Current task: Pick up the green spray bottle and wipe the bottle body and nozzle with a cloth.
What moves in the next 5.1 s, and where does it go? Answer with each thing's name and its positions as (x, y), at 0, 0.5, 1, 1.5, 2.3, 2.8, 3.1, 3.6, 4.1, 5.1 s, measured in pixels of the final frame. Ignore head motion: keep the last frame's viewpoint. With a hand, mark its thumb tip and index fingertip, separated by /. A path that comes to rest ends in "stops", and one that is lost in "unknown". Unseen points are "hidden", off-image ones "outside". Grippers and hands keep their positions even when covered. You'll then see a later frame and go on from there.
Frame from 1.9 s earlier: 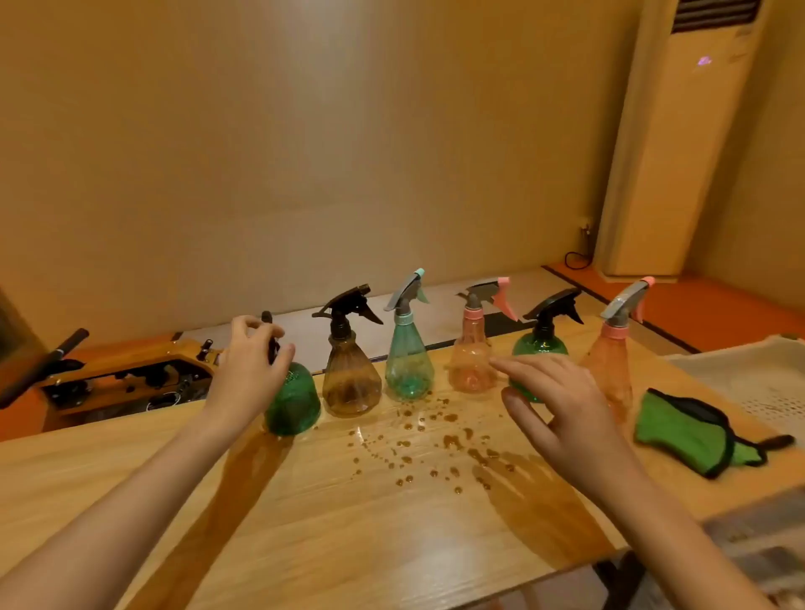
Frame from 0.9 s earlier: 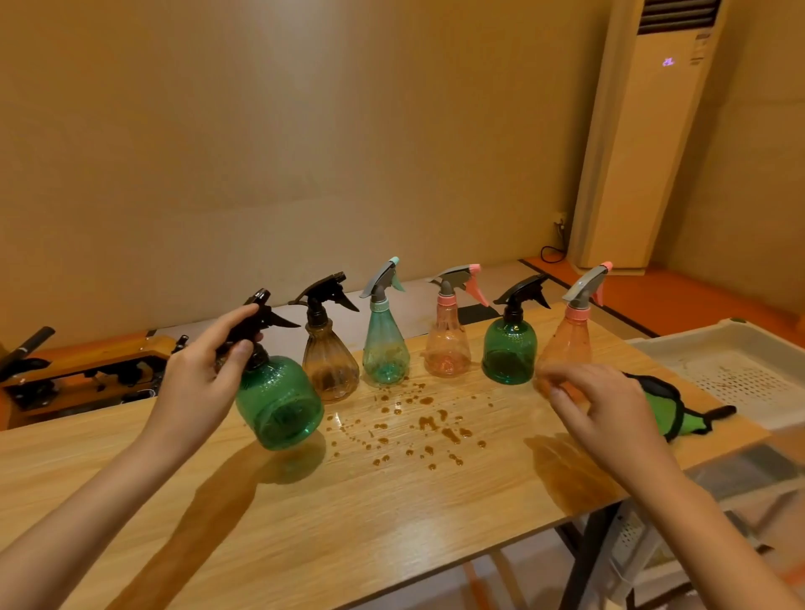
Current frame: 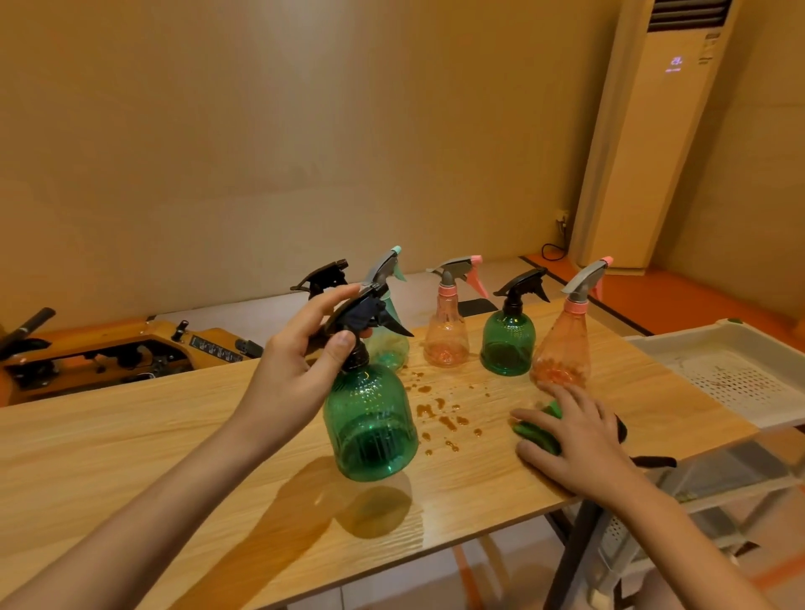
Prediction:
green spray bottle with black nozzle: (367, 396) (326, 403) (272, 365) (271, 317) (258, 317) (245, 311) (247, 311) (242, 309) (249, 316) (251, 315)
green cloth with black trim: (557, 429) (541, 413) (269, 253) (272, 214) (244, 204) (244, 209) (251, 215) (256, 218) (261, 195) (267, 232)
left hand: (349, 332)/(360, 284) (302, 323)/(307, 288) (257, 284)/(266, 257) (255, 246)/(264, 219) (245, 245)/(257, 216) (233, 239)/(245, 211) (229, 236)/(243, 208) (223, 233)/(237, 206) (238, 240)/(256, 213) (231, 237)/(244, 210)
right hand: (516, 439)/(511, 411) (519, 413)/(519, 393) (319, 252)/(312, 254) (304, 246)/(301, 222) (285, 236)/(285, 216) (284, 237)/(284, 220) (289, 246)/(289, 226) (296, 250)/(295, 229) (304, 220)/(299, 197) (308, 265)/(301, 240)

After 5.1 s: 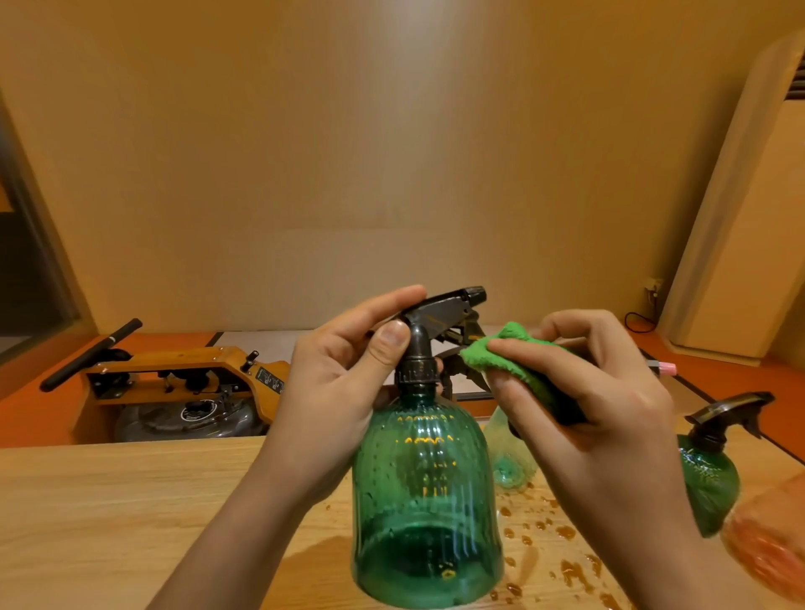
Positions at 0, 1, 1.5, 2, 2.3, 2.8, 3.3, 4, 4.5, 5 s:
green spray bottle with black nozzle: (423, 459) (464, 460) (456, 460) (448, 449) (455, 459) (455, 463) (454, 469) (453, 472) (459, 476) (456, 480)
green cloth with black trim: (522, 367) (521, 340) (515, 340) (510, 327) (495, 361) (514, 371) (528, 393) (577, 331) (542, 367) (548, 405)
left hand: (403, 329)/(426, 293) (419, 348)/(438, 293) (419, 347)/(438, 296) (413, 338)/(429, 289) (416, 344)/(435, 295) (422, 349)/(444, 300) (425, 349)/(447, 301) (432, 357)/(452, 305) (434, 355)/(449, 309) (440, 357)/(455, 312)
right hand: (502, 382)/(493, 342) (495, 339)/(487, 311) (491, 354)/(481, 316) (490, 339)/(480, 302) (465, 371)/(450, 339) (465, 374)/(452, 343) (471, 387)/(453, 362) (531, 305)/(526, 294) (487, 351)/(473, 333) (488, 397)/(474, 377)

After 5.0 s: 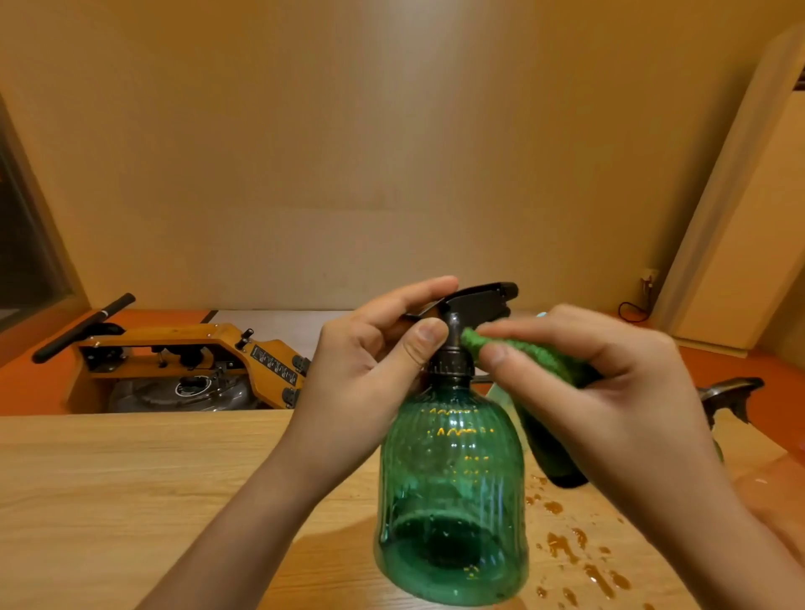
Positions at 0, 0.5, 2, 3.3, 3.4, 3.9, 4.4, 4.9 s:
green spray bottle with black nozzle: (452, 448) (439, 435) (439, 406) (480, 420) (481, 424) stops
green cloth with black trim: (547, 375) (536, 395) (533, 361) (513, 330) (500, 330) (507, 327) (504, 332) (513, 328)
left hand: (440, 327)/(457, 281) (430, 310)/(448, 266) (428, 317)/(423, 274) (414, 293)/(430, 259) (417, 291)/(422, 264) (397, 291)/(424, 267) (405, 290)/(437, 260) (384, 277)/(424, 247)
right hand: (487, 365)/(474, 346) (480, 377)/(462, 372) (482, 345)/(478, 333) (458, 325)/(468, 255) (443, 334)/(450, 256) (474, 315)/(468, 282) (473, 337)/(456, 305) (473, 324)/(459, 294)

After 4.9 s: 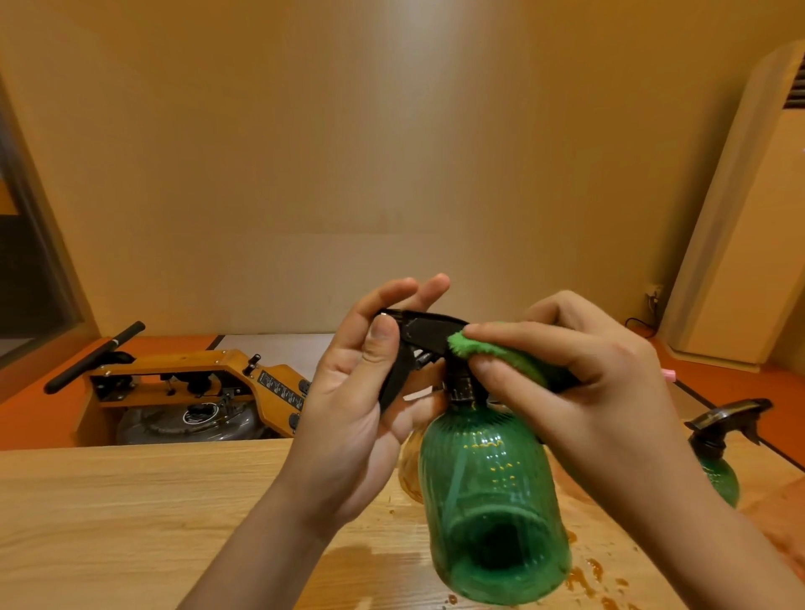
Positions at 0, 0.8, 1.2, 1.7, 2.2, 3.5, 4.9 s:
green spray bottle with black nozzle: (485, 463) (502, 455) (507, 428) (517, 410) (523, 406) (548, 427) (558, 437)
green cloth with black trim: (516, 363) (549, 360) (569, 335) (580, 319) (561, 306) (589, 309) (633, 375)
left hand: (392, 317)/(429, 289) (425, 340)/(433, 290) (505, 423)/(459, 299) (507, 465)/(468, 307) (519, 461)/(456, 301) (546, 491)/(489, 316) (550, 510)/(488, 311)
right hand: (478, 360)/(463, 331) (511, 360)/(503, 327) (534, 328)/(531, 297) (542, 311)/(540, 281) (526, 302)/(522, 262) (551, 303)/(546, 274) (576, 375)/(564, 346)

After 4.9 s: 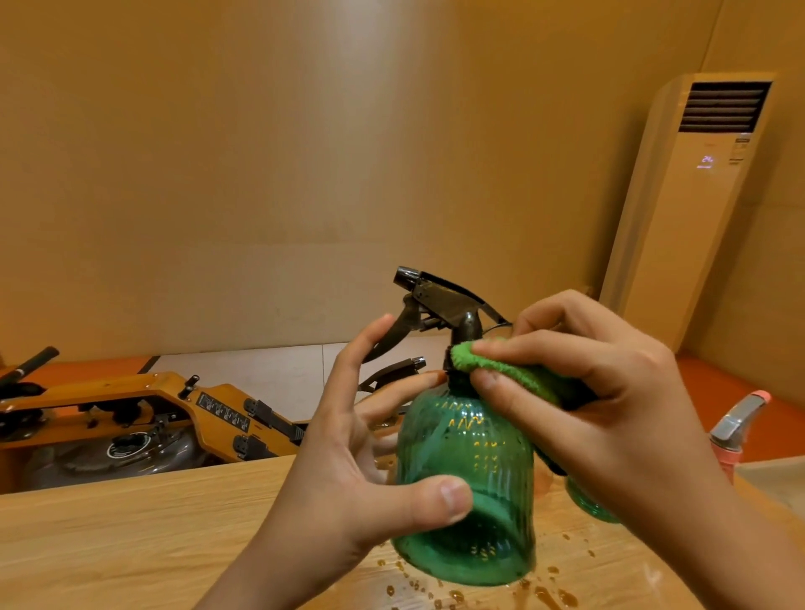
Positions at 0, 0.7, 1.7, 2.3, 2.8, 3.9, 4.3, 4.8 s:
green spray bottle with black nozzle: (465, 444) (468, 452) (472, 463) (472, 464) (476, 464) (434, 408) (429, 406) (412, 399)
green cloth with black trim: (528, 380) (525, 375) (495, 357) (488, 357) (506, 320) (515, 348) (518, 364) (518, 389)
left hand: (460, 515)/(401, 326) (475, 526)/(416, 333) (488, 530)/(437, 352) (485, 533)/(435, 352) (486, 537)/(431, 347) (430, 481)/(356, 301) (419, 466)/(358, 296) (411, 462)/(347, 291)
right hand: (481, 384)/(470, 357) (474, 377)/(459, 354) (459, 353)/(445, 331) (448, 353)/(440, 331) (468, 309)/(462, 287) (453, 335)/(445, 324) (454, 338)/(450, 346) (457, 365)/(449, 363)

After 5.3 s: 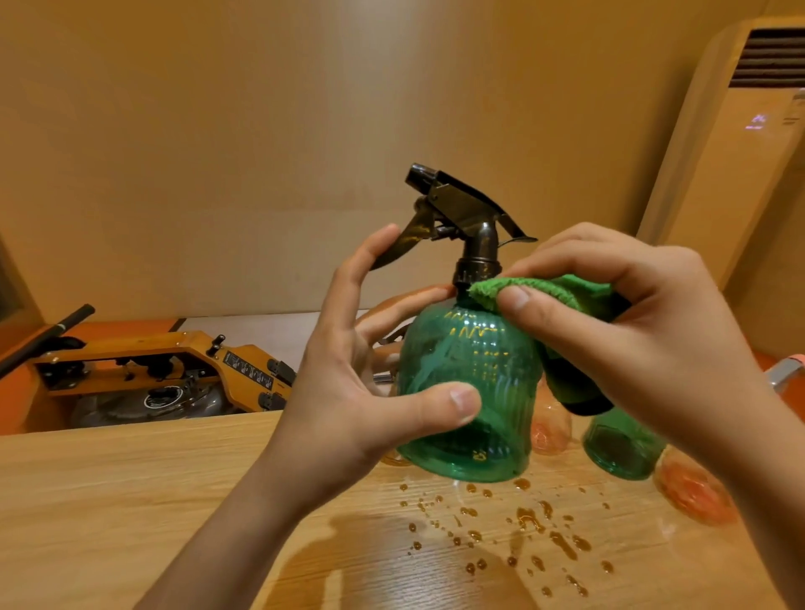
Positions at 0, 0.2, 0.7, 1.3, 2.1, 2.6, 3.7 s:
green spray bottle with black nozzle: (470, 347) (452, 340) (464, 349) (452, 333) (460, 352) (487, 356) (435, 321)
green cloth with black trim: (566, 309) (575, 332) (581, 335) (567, 346) (565, 352) (591, 352) (520, 306)
left hand: (461, 412)/(404, 233) (449, 400)/(386, 225) (450, 409)/(394, 233) (442, 394)/(376, 222) (424, 398)/(395, 232) (466, 383)/(466, 286) (441, 379)/(425, 263)
right hand: (504, 303)/(500, 295) (517, 318)/(503, 308) (514, 325)/(506, 312) (509, 335)/(501, 327) (526, 313)/(511, 315) (563, 325)/(540, 321) (480, 286)/(467, 283)

